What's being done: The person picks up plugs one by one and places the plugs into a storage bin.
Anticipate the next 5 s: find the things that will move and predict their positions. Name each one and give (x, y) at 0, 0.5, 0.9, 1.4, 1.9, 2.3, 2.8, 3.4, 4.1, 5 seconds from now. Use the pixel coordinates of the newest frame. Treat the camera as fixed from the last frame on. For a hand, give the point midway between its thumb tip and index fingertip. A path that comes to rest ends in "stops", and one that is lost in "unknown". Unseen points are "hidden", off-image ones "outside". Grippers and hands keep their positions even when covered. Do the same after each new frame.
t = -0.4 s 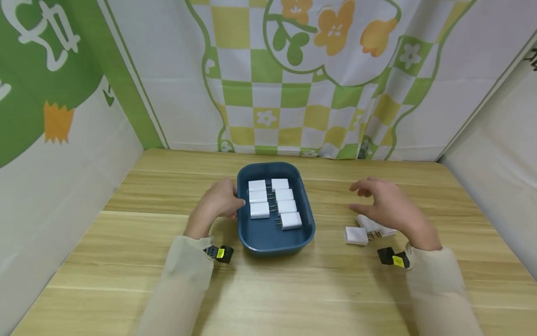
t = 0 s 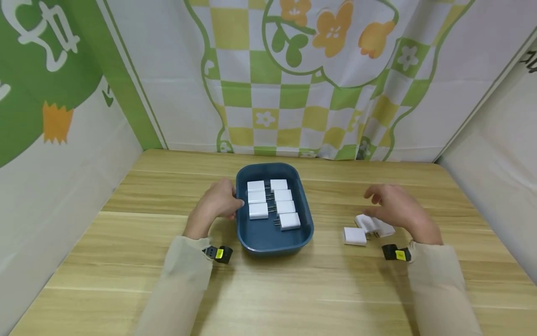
white charger plug: (384, 229) (384, 229) (384, 225) (384, 225) (384, 224) (384, 217) (379, 206) (367, 203) (351, 209) (336, 214)
right hand: (354, 204) (370, 216) (371, 221) (372, 223) (372, 223) (374, 217) (365, 205) (351, 202) (337, 208) (322, 214)

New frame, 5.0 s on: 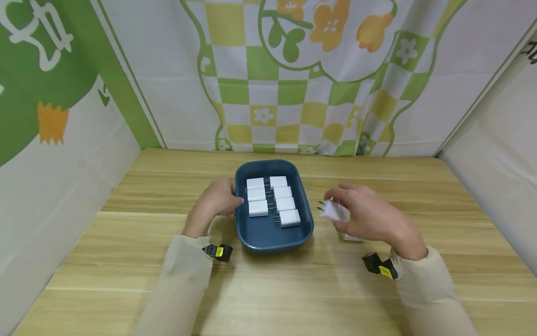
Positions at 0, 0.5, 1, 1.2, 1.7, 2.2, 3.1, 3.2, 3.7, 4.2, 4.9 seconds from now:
white charger plug: (335, 211) (318, 210) (296, 212) (291, 215) (291, 223) (290, 229) stops
right hand: (322, 211) (306, 210) (284, 211) (280, 213) (280, 223) (280, 229) (281, 232) (281, 232) (280, 231) (275, 228) (289, 215)

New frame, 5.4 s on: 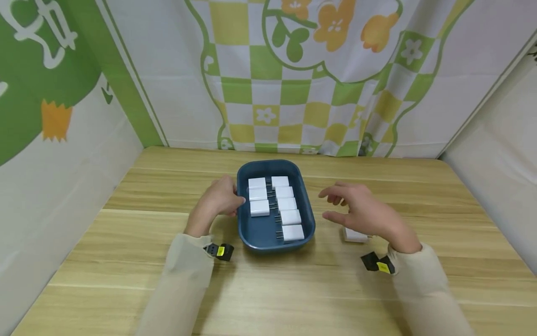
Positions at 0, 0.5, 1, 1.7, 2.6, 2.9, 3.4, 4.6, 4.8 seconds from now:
white charger plug: (367, 219) (367, 219) (367, 219) (366, 218) (363, 216) (364, 211) (359, 206) (335, 202) (325, 200)
right hand: (314, 206) (339, 200) (351, 208) (358, 223) (355, 216) (354, 213) (349, 206) (324, 202) (315, 199)

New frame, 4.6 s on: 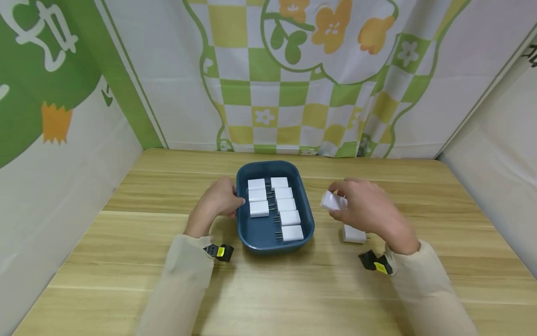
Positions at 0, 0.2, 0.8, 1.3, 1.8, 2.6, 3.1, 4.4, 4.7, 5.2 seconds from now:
white charger plug: (333, 202) (324, 200) (292, 200) (275, 206) (261, 214) (257, 221) stops
right hand: (322, 202) (314, 199) (281, 201) (265, 206) (254, 214) (251, 220) (253, 220) (253, 221) (253, 219) (254, 216)

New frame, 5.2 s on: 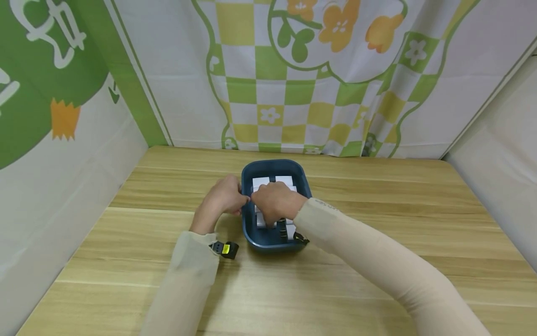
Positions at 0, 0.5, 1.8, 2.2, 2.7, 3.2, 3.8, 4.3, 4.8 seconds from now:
right hand: (258, 215) (259, 216) (281, 207) (297, 206) (313, 208) (330, 212) (342, 227) (345, 232) (344, 233)

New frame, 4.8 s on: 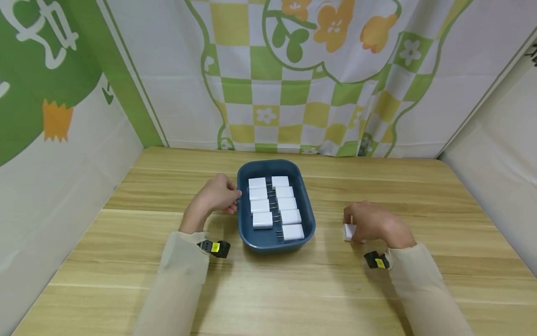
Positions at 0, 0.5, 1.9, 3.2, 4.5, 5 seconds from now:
white charger plug: (351, 232) (350, 227) (330, 210) (268, 223) (258, 236) (258, 238)
right hand: (340, 233) (338, 227) (318, 211) (260, 224) (256, 234) (254, 233)

